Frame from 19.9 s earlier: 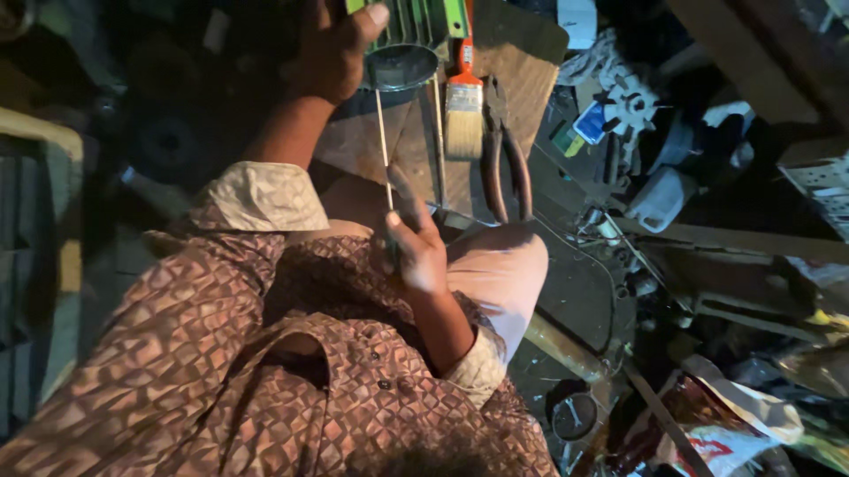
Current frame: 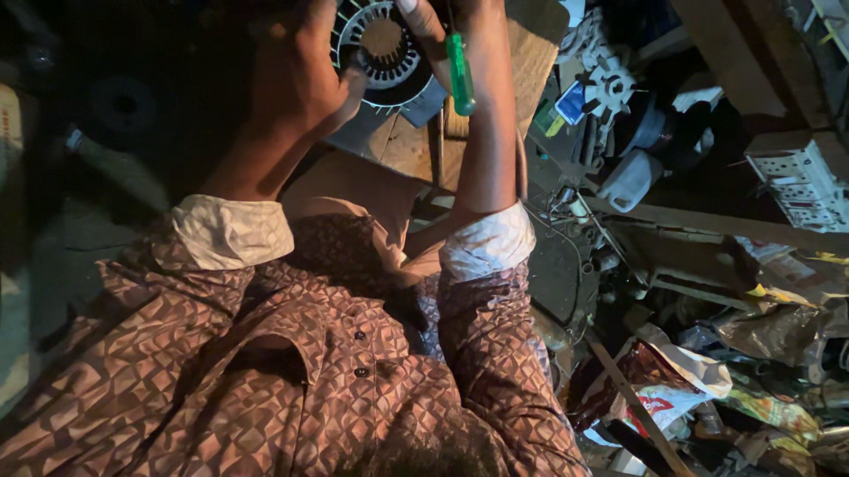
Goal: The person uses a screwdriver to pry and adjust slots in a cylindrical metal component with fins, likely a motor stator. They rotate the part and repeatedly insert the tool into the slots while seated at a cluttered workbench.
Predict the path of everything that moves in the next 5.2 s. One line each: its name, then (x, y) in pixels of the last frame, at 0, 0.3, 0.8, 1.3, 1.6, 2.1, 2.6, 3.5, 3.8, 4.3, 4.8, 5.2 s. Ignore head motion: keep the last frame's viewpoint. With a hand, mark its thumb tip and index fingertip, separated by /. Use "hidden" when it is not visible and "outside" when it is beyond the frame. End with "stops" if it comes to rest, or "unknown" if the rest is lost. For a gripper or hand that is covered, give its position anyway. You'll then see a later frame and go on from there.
green finned motor stator housing: (381, 48) (380, 47) (366, 60) (366, 80) (364, 89) (363, 97) (364, 93) (365, 82) (366, 81) (364, 82) (365, 83) (363, 73)
green-handled screwdriver: (455, 40) (452, 40) (420, 46) (413, 72) (408, 82) (404, 94) (406, 90) (448, 130) (447, 131) (448, 122) (447, 122) (443, 109)
left hand: (354, 62)/outside (356, 55)/(340, 8) (354, 61)/outside (357, 75)/(314, 30) (331, 81)/(319, 73) (344, 99)/(317, 90) (340, 85)/(314, 76) (340, 73)/(318, 50) (344, 75)/(322, 54) (344, 78)/(317, 64) (349, 73)/(320, 52) (347, 71)/(317, 52)
right hand: outside (400, 1)/outside (371, 21)/outside (352, 66)/(398, 26) (379, 78)/(396, 26) (387, 90)/(397, 34) (390, 72)/(399, 31) (421, 81)/(427, 53) (426, 82)/(430, 65) (422, 83)/(428, 60) (423, 81)/(428, 65) (419, 63)/(427, 45)

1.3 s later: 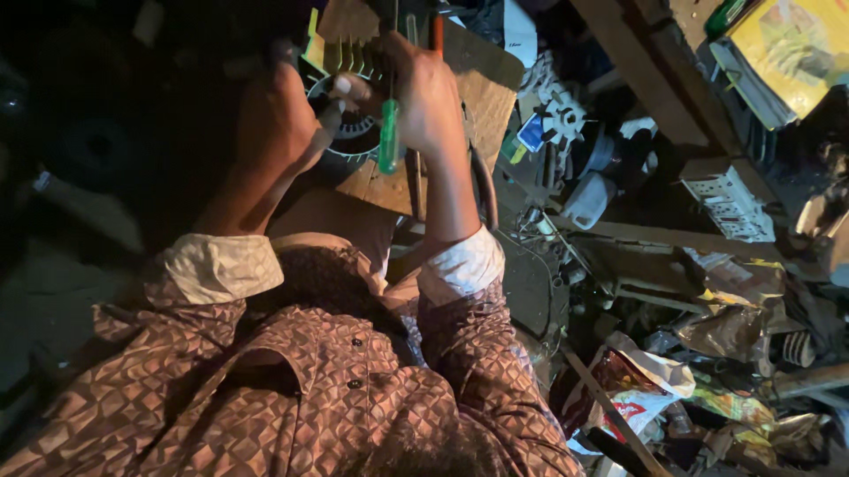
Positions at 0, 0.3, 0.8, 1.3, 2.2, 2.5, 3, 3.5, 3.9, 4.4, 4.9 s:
green finned motor stator housing: (346, 103) (344, 112) (343, 120) (344, 115) (345, 105) (346, 105) (344, 105) (345, 106) (343, 97) (352, 69) (353, 67)
green-handled screwdriver: (391, 95) (386, 104) (384, 115) (385, 112) (425, 148) (425, 149) (425, 141) (424, 140) (420, 129) (417, 108) (426, 135)
left hand: (335, 100)/(294, 59) (310, 106)/(299, 98) (323, 123)/(296, 114) (319, 109)/(294, 101) (320, 98)/(299, 76) (323, 99)/(302, 80) (324, 102)/(297, 89) (329, 97)/(300, 78) (327, 96)/(297, 78) (332, 83)/(302, 43) (331, 86)/(306, 30)
right hand: (335, 89)/(376, 54) (359, 101)/(374, 54) (367, 112)/(375, 61) (370, 95)/(377, 58) (399, 103)/(403, 78) (404, 104)/(406, 89) (400, 105)/(404, 85) (401, 103)/(405, 89) (397, 87)/(403, 71) (408, 62)/(413, 63) (410, 87)/(438, 59)

